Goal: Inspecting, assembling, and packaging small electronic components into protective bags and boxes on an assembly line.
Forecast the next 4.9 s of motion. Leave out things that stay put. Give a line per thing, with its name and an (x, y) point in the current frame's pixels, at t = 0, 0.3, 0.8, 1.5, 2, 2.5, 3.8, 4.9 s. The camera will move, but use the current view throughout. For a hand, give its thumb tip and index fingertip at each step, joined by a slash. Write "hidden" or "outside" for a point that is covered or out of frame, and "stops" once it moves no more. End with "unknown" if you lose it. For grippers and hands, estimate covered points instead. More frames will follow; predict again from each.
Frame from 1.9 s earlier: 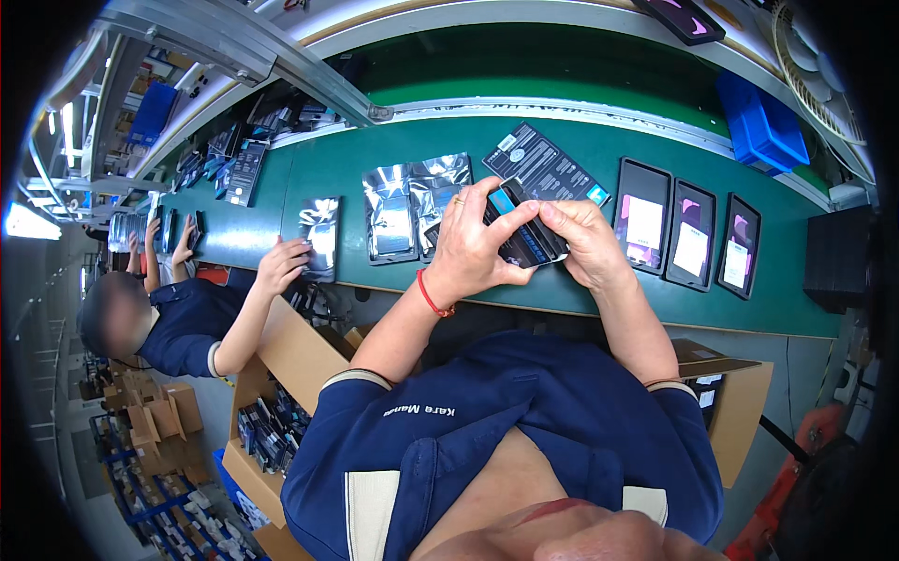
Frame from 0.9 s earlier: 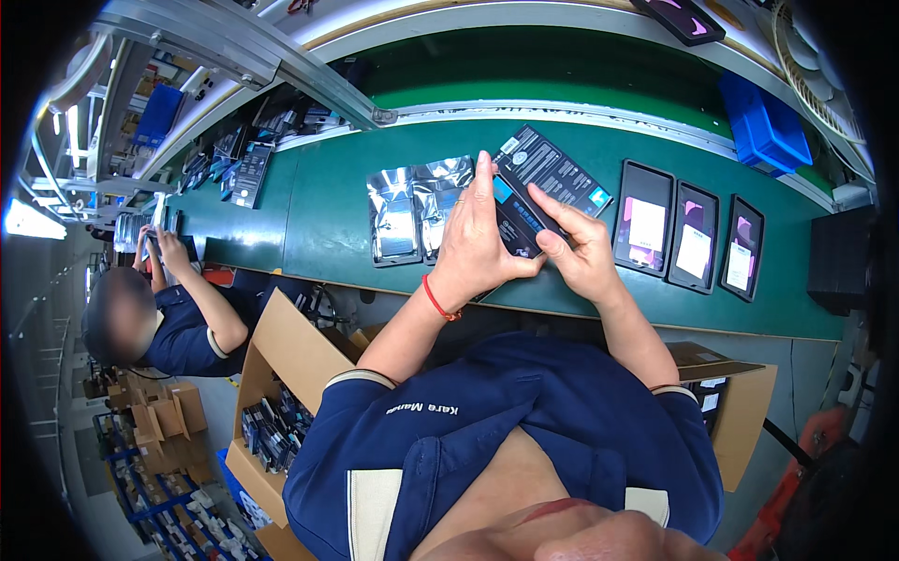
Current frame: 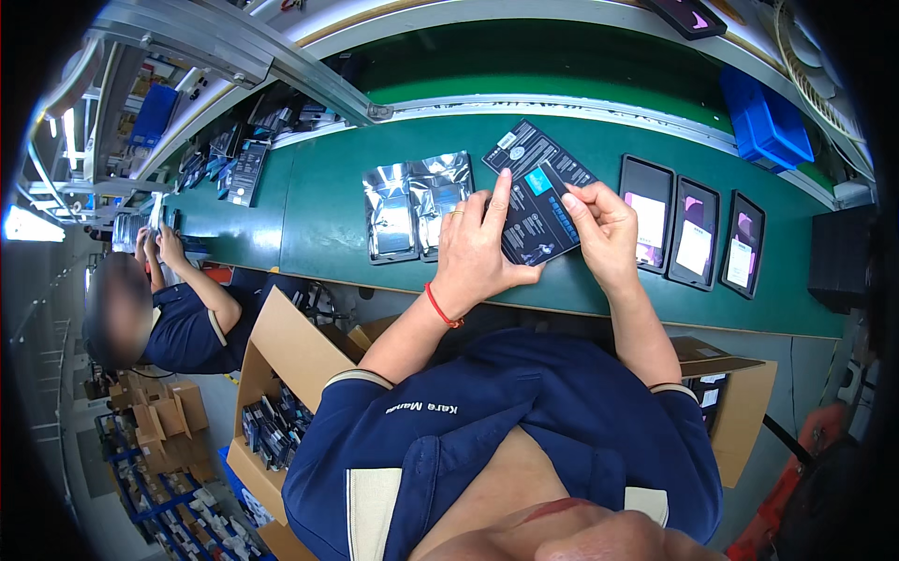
black retail box with teal logo: (531, 217) (537, 215) (482, 204) (468, 199) (456, 195) stops
black retail box with teal logo: (537, 156) (537, 156) (539, 172) (478, 212) (437, 237) (375, 281) (354, 270) (386, 246)
silver anti-static bag with component: (440, 196) (440, 196) (440, 196) (440, 196) (440, 196) (440, 196) (422, 114) (457, 163)
left hand: (532, 261)/(504, 168) (546, 262)/(504, 169) (504, 233)/(447, 176) (491, 227)/(501, 173) (472, 263)/(480, 206) (441, 304)/(396, 238) (416, 266)/(351, 213) (442, 260)/(381, 190)
right hand: (569, 200)/(565, 197) (559, 227)/(561, 188) (553, 196)/(570, 150) (509, 249)/(512, 173) (498, 199)/(486, 180) (432, 253)/(405, 220) (430, 147)/(434, 132) (459, 208)/(460, 199)

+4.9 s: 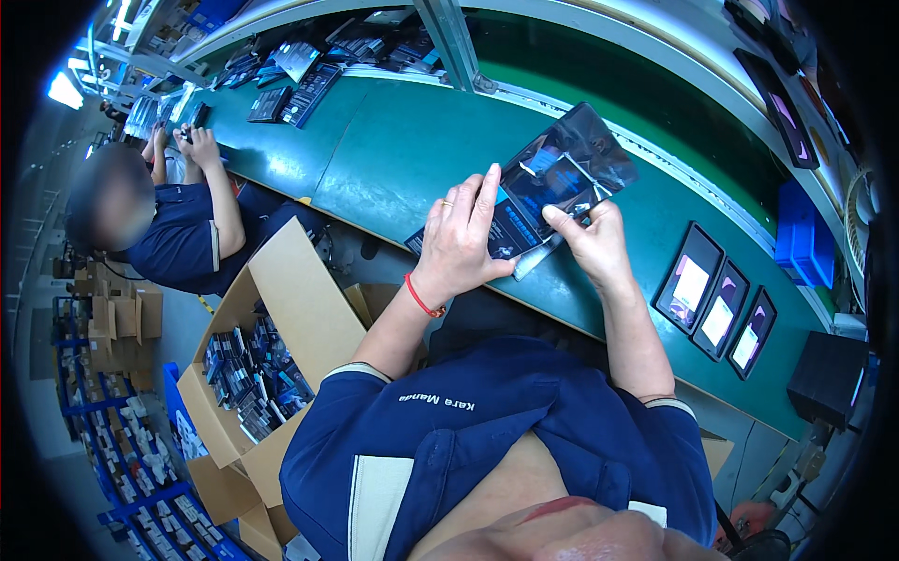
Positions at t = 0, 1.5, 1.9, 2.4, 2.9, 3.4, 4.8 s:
black retail box with teal logo: (503, 224) (504, 230) (517, 246) (515, 249) (516, 240) (515, 238) (561, 207)
left hand: (507, 253)/(489, 162) (519, 259)/(528, 187) (523, 276)/(539, 215) (512, 280)/(531, 224) (523, 271)/(512, 199) (535, 267)/(504, 176) (573, 246)/(533, 165)
right hand: (547, 210)/(549, 202) (539, 239)/(536, 217) (549, 221)/(524, 224) (542, 228)/(517, 231) (559, 226)/(530, 203) (549, 235)/(542, 203) (577, 223)/(595, 187)

